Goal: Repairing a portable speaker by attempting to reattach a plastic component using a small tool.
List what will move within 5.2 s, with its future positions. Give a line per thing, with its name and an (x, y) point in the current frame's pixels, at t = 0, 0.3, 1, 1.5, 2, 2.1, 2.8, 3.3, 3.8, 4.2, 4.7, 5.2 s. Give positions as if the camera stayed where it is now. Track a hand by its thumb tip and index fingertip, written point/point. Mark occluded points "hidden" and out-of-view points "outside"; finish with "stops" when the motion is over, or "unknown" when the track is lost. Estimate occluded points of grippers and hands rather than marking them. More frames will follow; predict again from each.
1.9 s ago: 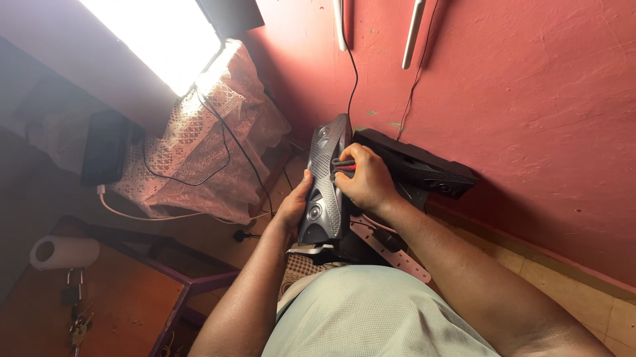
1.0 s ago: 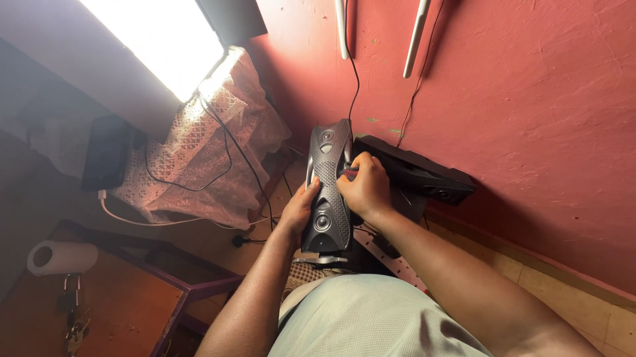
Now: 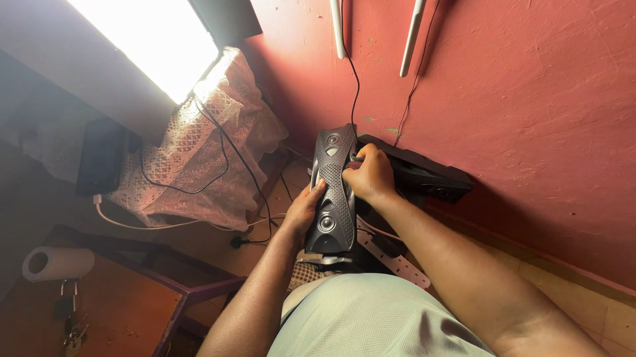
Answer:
small black and red cloth-like tool: (355, 162) (354, 173) (357, 161) (352, 155) (343, 158) (336, 175) (328, 202) (332, 210) (327, 216) (319, 210) (315, 221) (324, 237)
left hand: (322, 182)/(333, 182) (322, 181)/(332, 181) (320, 179)/(336, 181) (338, 196)/(336, 182) (338, 204)/(331, 177) (337, 203)/(330, 176) (309, 181)/(321, 170) (308, 179)/(323, 173) (309, 174)/(329, 180) (307, 174)/(328, 184) (313, 177)/(331, 182) (311, 174)/(332, 180)
right hand: (349, 170)/(363, 157) (348, 181)/(360, 172) (346, 165)/(360, 155) (343, 159)/(353, 148) (345, 166)/(340, 156) (339, 173)/(333, 165) (327, 210)/(320, 200) (331, 214)/(322, 203) (323, 229)/(314, 221) (318, 218)/(311, 207) (313, 230)/(302, 219) (329, 245)/(316, 238)

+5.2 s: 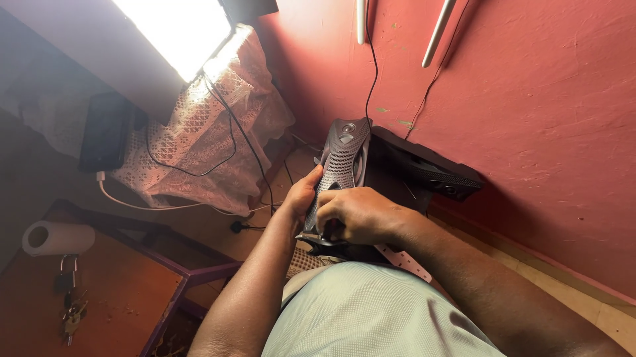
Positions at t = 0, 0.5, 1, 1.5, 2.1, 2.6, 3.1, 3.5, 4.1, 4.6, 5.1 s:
small black and red cloth-like tool: (333, 229) (353, 198) (327, 225) (332, 222) (354, 212) (352, 211) (354, 192) (348, 179) (353, 165) (362, 170) (360, 174)
right hand: (338, 237)/(324, 230) (363, 213)/(347, 209) (337, 230)/(320, 232) (342, 231)/(325, 235) (367, 222)/(351, 227) (360, 225)/(341, 223) (355, 206)/(340, 198) (346, 194)/(339, 181) (346, 174)/(351, 159) (353, 176)/(356, 165) (352, 181)/(352, 171)

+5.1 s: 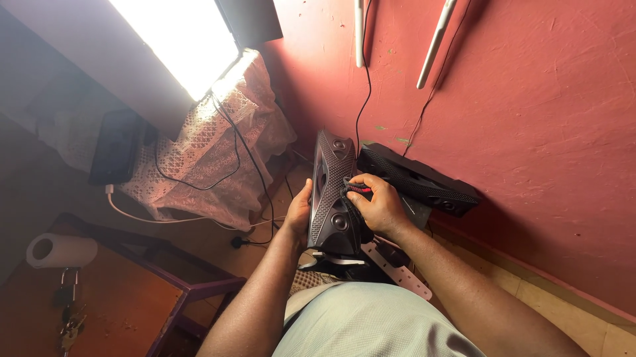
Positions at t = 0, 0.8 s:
small black and red cloth-like tool: (358, 188) (333, 166)
right hand: (350, 195)/(350, 185) (330, 169)/(328, 160)

